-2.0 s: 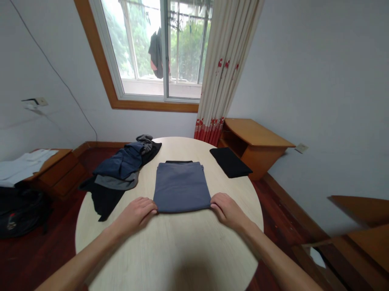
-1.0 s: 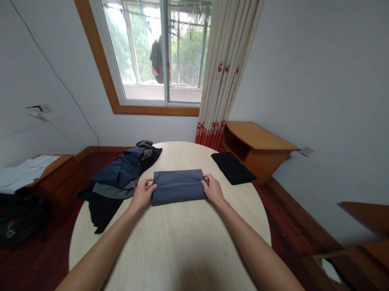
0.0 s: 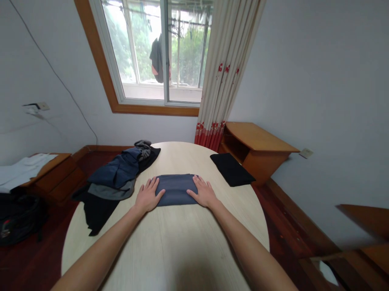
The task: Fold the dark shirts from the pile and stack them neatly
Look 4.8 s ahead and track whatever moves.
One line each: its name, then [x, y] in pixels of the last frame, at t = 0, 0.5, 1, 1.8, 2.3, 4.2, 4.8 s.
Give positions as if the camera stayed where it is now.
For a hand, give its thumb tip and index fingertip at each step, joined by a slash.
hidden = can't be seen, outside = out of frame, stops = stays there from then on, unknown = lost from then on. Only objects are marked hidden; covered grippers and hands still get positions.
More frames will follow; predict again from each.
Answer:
slate gray folded garment: [176, 190] [183, 219] [189, 219] [218, 199] [234, 165] stops
navy collared shirt: [117, 169] [117, 169] [117, 169] [117, 169] [117, 169] hidden [164, 168]
left hand: [164, 190]/[160, 179] [159, 197]/[152, 200] [173, 187]/[171, 183] [208, 208]/[208, 196] [237, 174]/[231, 171] unknown
right hand: [188, 190]/[193, 177] [190, 229]/[203, 228] [192, 193]/[196, 181] [230, 173]/[230, 170] [234, 146]/[237, 142] [189, 198]/[186, 195] unknown

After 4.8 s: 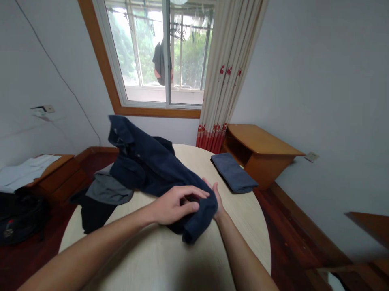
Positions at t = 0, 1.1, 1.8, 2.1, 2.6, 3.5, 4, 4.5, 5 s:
navy collared shirt: [158, 174] [178, 230] [171, 217] [171, 220] [168, 228] [170, 220] [171, 217] [170, 221] [168, 226]
left hand: [200, 201]/[205, 197] [150, 199]/[155, 199] [156, 202]/[159, 192] [158, 225]/[162, 195] [155, 197]/[161, 196] [169, 176]/[167, 174] [160, 183]/[158, 176] [143, 187]/[137, 183] [130, 179]/[131, 177]

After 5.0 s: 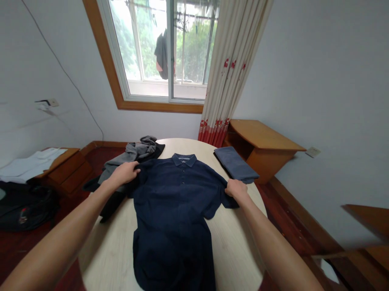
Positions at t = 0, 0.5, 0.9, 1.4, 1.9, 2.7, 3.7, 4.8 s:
navy collared shirt: [174, 213] [177, 204] [185, 197] [185, 197] [185, 191] [182, 192] [186, 204] [182, 183]
left hand: [139, 169]/[139, 168] [132, 148]/[130, 148] [131, 147]/[131, 144] [177, 158]/[173, 161] [178, 155]/[174, 155] [175, 178]/[176, 172] [138, 221]/[137, 220] [133, 188]/[136, 190]

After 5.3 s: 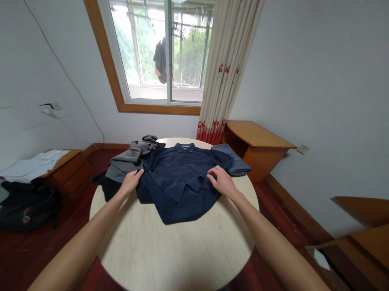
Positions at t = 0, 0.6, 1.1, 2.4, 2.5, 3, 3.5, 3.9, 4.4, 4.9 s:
navy collared shirt: [181, 178] [182, 179] [181, 173] [187, 200] [187, 201] [189, 200] [185, 202] [185, 197] stops
left hand: [146, 168]/[144, 176] [146, 174]/[146, 177] [139, 172]/[140, 175] [185, 258]/[184, 253] [185, 249]/[183, 251] [183, 234]/[177, 244] [177, 180]/[176, 172] [173, 182]/[168, 171] [168, 178]/[165, 175] [151, 165]/[148, 164]
right hand: [209, 175]/[208, 176] [205, 188]/[202, 183] [229, 170]/[230, 174] [227, 223]/[219, 226] [216, 231]/[209, 223] [214, 239]/[216, 234] [196, 176]/[197, 169] [199, 176]/[203, 169] unknown

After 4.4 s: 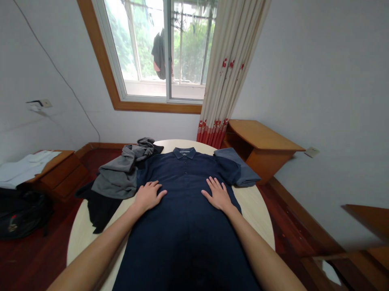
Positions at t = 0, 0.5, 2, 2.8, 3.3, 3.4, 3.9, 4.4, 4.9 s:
navy collared shirt: [185, 212] [184, 211] [186, 203] [183, 201] [182, 208] [182, 209] [183, 207] [182, 204] [183, 210]
left hand: [165, 191]/[162, 185] [146, 173]/[143, 172] [169, 164]/[164, 161] [172, 166]/[170, 159] [141, 169]/[132, 173] [144, 171]/[135, 172] [162, 161]/[160, 164] [163, 174]/[160, 167] [163, 169]/[160, 164]

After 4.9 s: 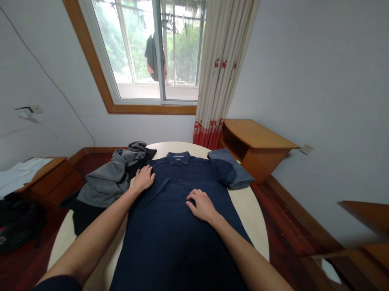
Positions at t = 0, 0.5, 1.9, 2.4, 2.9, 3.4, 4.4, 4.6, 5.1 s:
navy collared shirt: [175, 216] [177, 208] [181, 210] [182, 209] [180, 210] [178, 202] [177, 224] stops
left hand: [154, 174]/[152, 168] [155, 168]/[153, 163] [157, 178]/[160, 174] [160, 181]/[161, 175] [160, 175]/[158, 170] [160, 165]/[155, 159] [166, 223]/[168, 205] [164, 226]/[166, 208] [154, 184]/[152, 182]
right hand: [188, 202]/[187, 200] [188, 192]/[186, 189] [208, 161]/[210, 150] [198, 174]/[201, 168] [195, 172]/[200, 167] [191, 165]/[196, 160] [187, 209]/[187, 197] [187, 211]/[187, 198] [195, 187]/[194, 180]

